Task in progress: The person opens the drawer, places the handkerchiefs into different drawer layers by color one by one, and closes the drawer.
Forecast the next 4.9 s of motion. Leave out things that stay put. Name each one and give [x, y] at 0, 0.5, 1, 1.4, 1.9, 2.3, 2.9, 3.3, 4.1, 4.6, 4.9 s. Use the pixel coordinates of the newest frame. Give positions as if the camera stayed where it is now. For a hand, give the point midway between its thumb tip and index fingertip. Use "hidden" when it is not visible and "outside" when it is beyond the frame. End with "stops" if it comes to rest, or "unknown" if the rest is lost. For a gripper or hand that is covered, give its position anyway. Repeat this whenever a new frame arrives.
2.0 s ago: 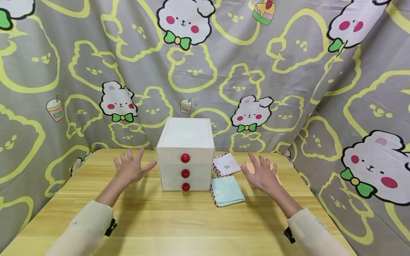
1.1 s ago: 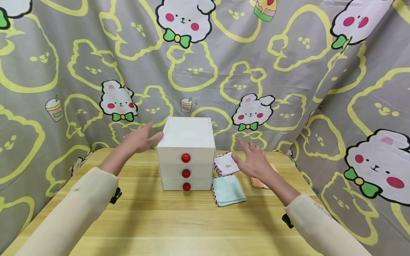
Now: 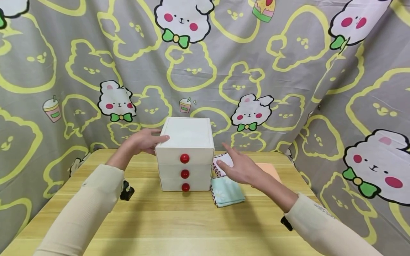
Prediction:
white top drawer with red knob: [185, 157] [185, 157] [185, 157] [185, 157] [185, 157] [185, 157] [184, 158] [184, 161] [183, 168] [182, 172] [182, 174]
right hand: [221, 153] [208, 171] [191, 165] [184, 162] [182, 158] [181, 159] [180, 159] [180, 164] [178, 179] [177, 186] [177, 188]

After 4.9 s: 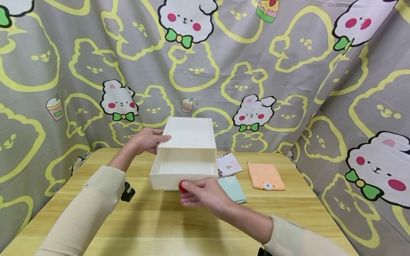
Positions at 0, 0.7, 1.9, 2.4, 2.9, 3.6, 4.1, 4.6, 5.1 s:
right hand: [180, 188] [179, 191] [180, 198] [191, 206] [220, 170] [256, 145] [270, 156] [284, 166] [285, 173]

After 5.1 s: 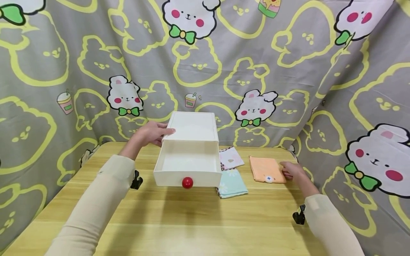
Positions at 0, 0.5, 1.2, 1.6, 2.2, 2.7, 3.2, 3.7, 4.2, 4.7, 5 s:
orange folded handkerchief: [267, 170] [266, 170] [262, 170] [261, 169] [259, 167] [263, 162] [254, 143] [238, 129] [215, 130] [188, 135] [177, 140]
right hand: [286, 167] [282, 169] [277, 173] [277, 173] [274, 168] [273, 155] [266, 135] [250, 116] [227, 113] [197, 119] [186, 124]

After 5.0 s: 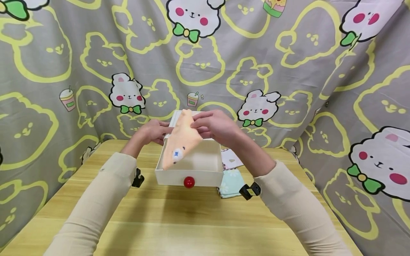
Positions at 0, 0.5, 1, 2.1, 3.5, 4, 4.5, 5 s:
orange folded handkerchief: [181, 139] [187, 144] [194, 148] [202, 153] [188, 157] [190, 159] [193, 158] [193, 158]
right hand: [189, 124] [196, 130] [206, 137] [210, 146] [200, 163] [203, 162] [205, 152] [193, 160]

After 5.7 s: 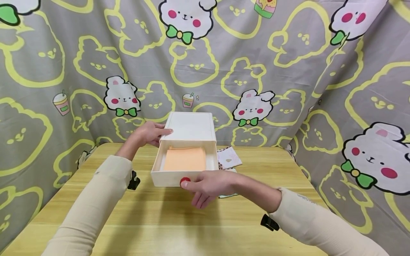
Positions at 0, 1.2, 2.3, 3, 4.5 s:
white top drawer with red knob: [185, 173] [186, 163] [187, 150] stops
right hand: [184, 192] [183, 171] [185, 154] [184, 152] [186, 167]

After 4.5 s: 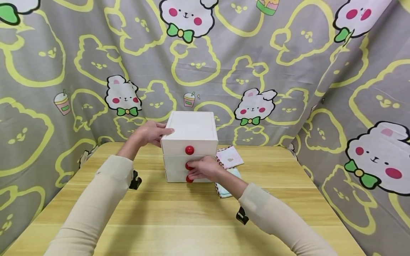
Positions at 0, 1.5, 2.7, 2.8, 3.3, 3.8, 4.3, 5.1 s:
white middle drawer with red knob: [188, 164] [188, 174] [187, 181] stops
right hand: [187, 167] [185, 187] [185, 200] [185, 201] [189, 200] [204, 167] [231, 146] [243, 168]

